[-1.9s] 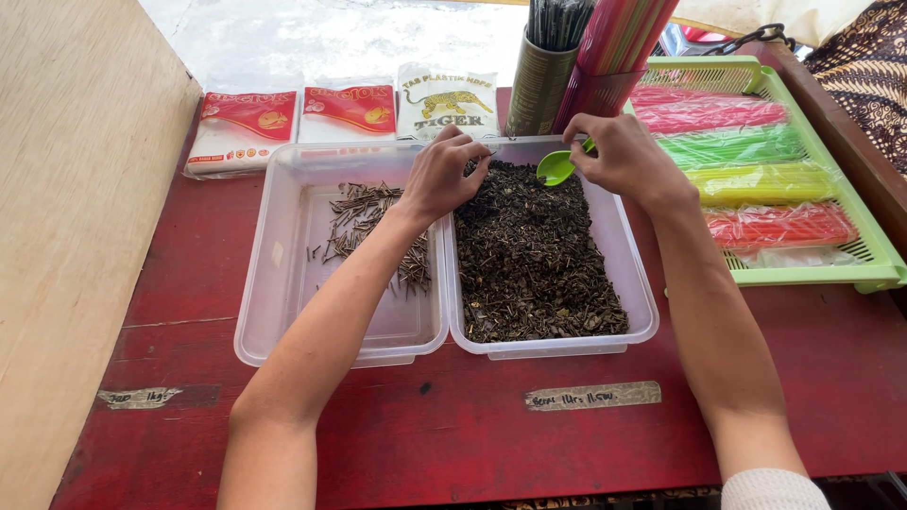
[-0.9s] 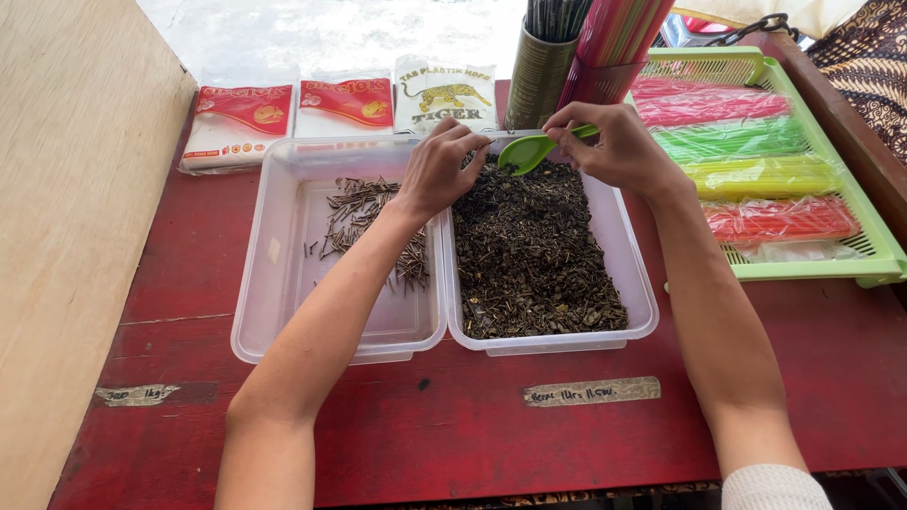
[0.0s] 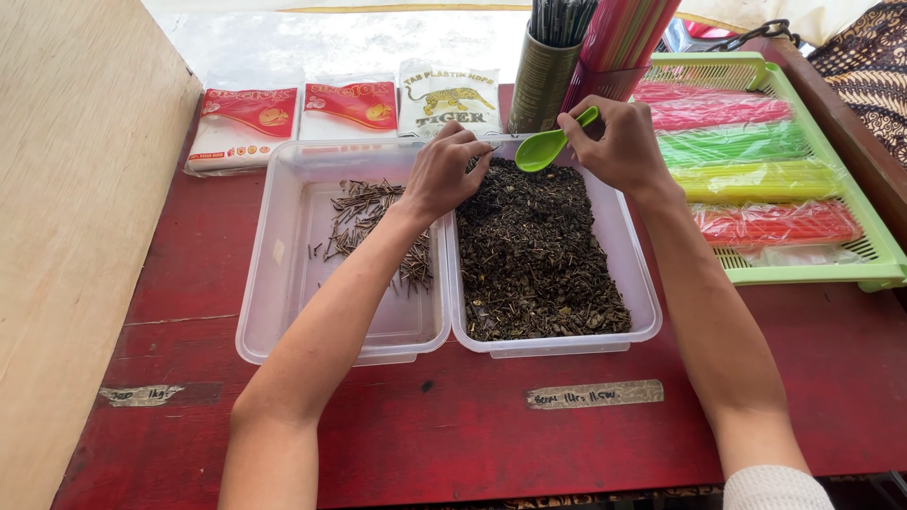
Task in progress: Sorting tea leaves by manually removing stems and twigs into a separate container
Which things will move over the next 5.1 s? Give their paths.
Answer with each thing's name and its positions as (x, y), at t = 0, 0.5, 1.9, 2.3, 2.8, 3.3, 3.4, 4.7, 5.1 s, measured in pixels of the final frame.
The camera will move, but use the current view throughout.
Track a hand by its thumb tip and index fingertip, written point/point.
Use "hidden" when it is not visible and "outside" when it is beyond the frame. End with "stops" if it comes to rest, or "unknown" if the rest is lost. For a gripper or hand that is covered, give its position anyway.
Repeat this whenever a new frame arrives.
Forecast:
left hand: (489, 156)/(492, 153) (488, 156)/(492, 154) (489, 158)/(492, 155) (489, 160)/(493, 156) (497, 165)/(500, 161) (499, 171)/(503, 168) (500, 171)/(506, 166) (496, 161)/(496, 163) (499, 158)/(496, 160)
right hand: (561, 120)/(563, 128) (564, 133)/(567, 140) (557, 136)/(555, 147) (557, 130)/(557, 143) (556, 119)/(554, 128) (556, 116)/(555, 127) (555, 116)/(555, 127) (546, 126)/(547, 132) (555, 118)/(558, 127)

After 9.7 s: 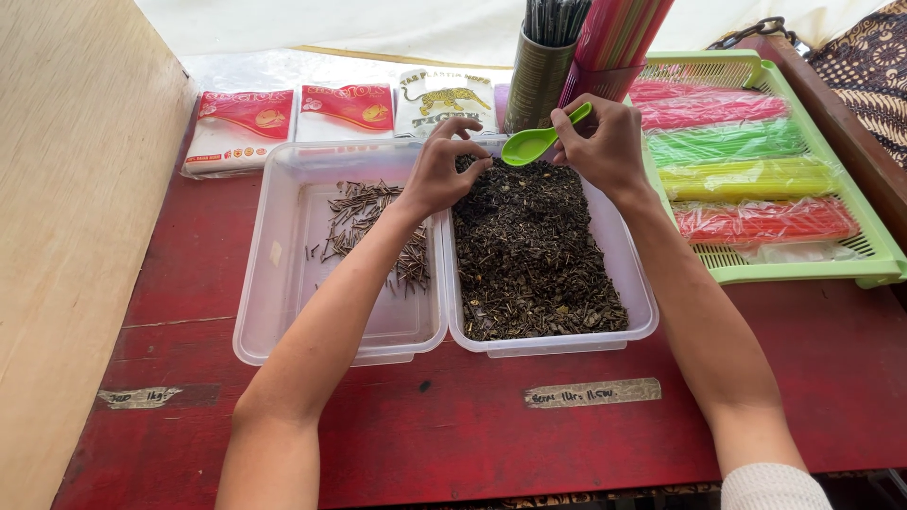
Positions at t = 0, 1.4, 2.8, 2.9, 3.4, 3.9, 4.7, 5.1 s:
green plastic spoon: (541, 139) (532, 149) (558, 263) (556, 256) (539, 280) (530, 174) (571, 199) (580, 196)
left hand: (487, 162)/(488, 161) (402, 203)/(401, 204) (500, 163)/(510, 158) (500, 164)/(509, 159) (499, 162)/(508, 158) (495, 157)/(504, 151) stops
right hand: (556, 113)/(553, 125) (539, 126)/(544, 133) (528, 250)/(556, 253) (523, 239)/(557, 243) (531, 269)/(540, 275) (533, 151)/(537, 169) (575, 171)/(583, 187) (580, 170)/(593, 189)

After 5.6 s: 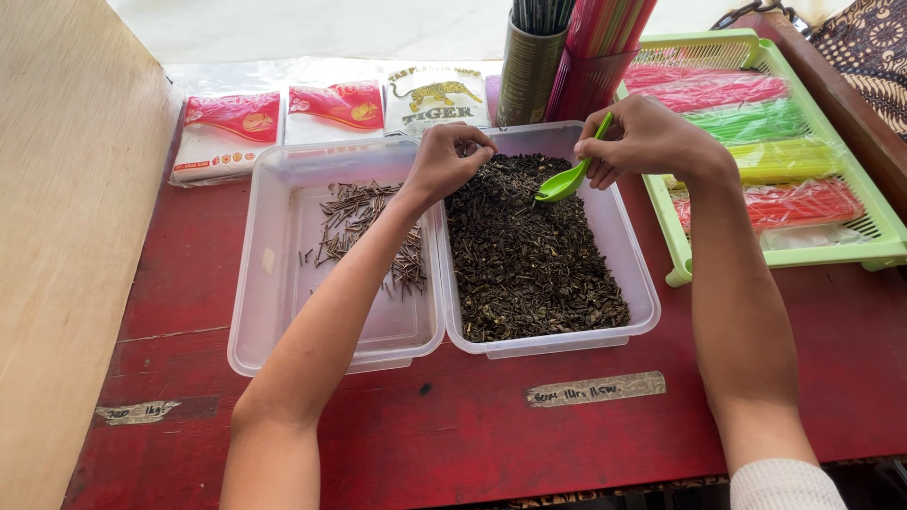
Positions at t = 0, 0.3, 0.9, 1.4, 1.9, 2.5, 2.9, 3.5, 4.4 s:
green plastic spoon: (572, 176) (570, 160) (558, 159) (557, 143) (552, 142) (542, 152) (507, 190) (503, 194) (542, 143)
left hand: (492, 152)/(497, 148) (491, 151)/(499, 154) (497, 163)/(497, 166) (507, 171)/(519, 150) (504, 164)/(506, 159) (481, 134)/(483, 129) (478, 133)/(484, 129) (482, 137)/(489, 131) (491, 142)/(494, 133)
right hand: (574, 147)/(584, 165) (578, 140)/(577, 151) (567, 144)/(567, 147) (570, 123)/(566, 126) (565, 123)/(561, 125) (553, 141)/(550, 140) (511, 187)/(531, 191) (514, 185)/(524, 195) (552, 125)/(547, 129)

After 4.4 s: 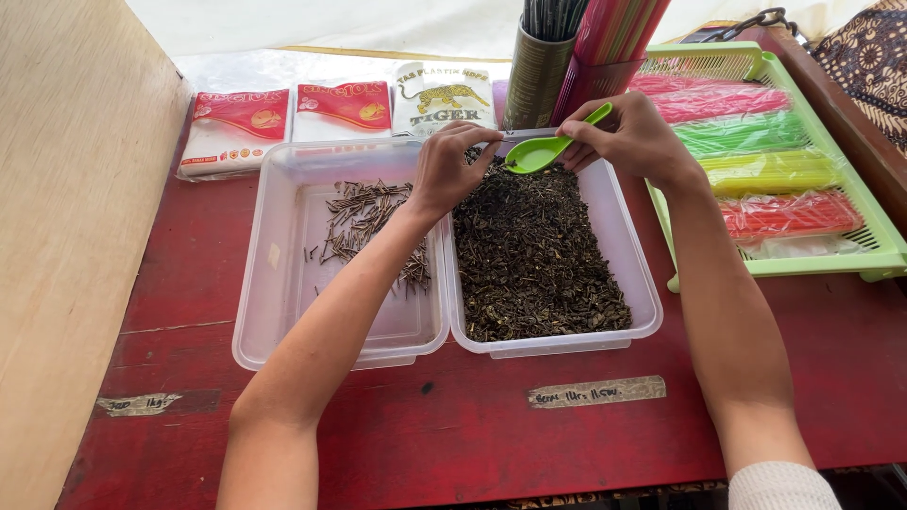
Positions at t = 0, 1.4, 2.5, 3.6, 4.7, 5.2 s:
green plastic spoon: (550, 147) (543, 137) (549, 138) (561, 124) (551, 137) (535, 146)
left hand: (499, 146)/(502, 137) (509, 151)/(503, 148) (507, 166)/(517, 145) (497, 151)/(497, 146) (498, 151)/(500, 144) (503, 169)/(502, 165)
right hand: (561, 130)/(555, 134) (553, 138)/(543, 125) (557, 123)/(551, 126) (573, 106)/(568, 113) (559, 120)/(555, 123) (537, 136)/(536, 139)

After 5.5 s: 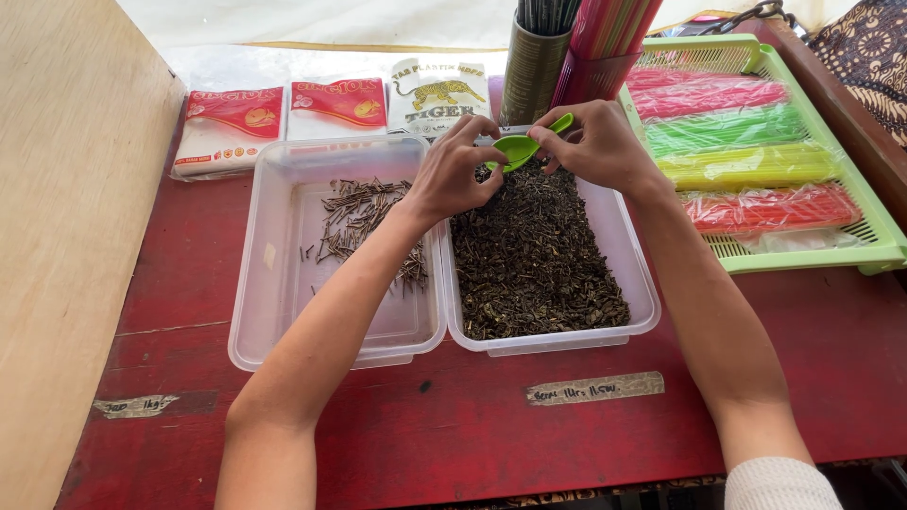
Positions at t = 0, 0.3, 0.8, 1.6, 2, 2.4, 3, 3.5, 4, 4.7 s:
green plastic spoon: (526, 146) (525, 146) (529, 144) (527, 144) (525, 145) (526, 145) (557, 147) (569, 121) (562, 146) (558, 142)
left hand: (498, 169)/(503, 167) (496, 167)/(506, 163) (494, 156)/(504, 153) (486, 145)/(492, 134) (391, 200)/(400, 198) (373, 244)/(378, 237) (467, 165)/(469, 168) (490, 163)/(493, 164) (484, 141)/(491, 143) (479, 150)/(490, 149)
right hand: (536, 136)/(529, 141) (537, 136)/(529, 143) (541, 129)/(531, 140) (541, 111)/(532, 136) (540, 115)/(532, 138) (539, 116)/(532, 138) (564, 98)/(574, 130) (567, 113)/(575, 132) (561, 116)/(571, 147) (547, 141)/(548, 141)

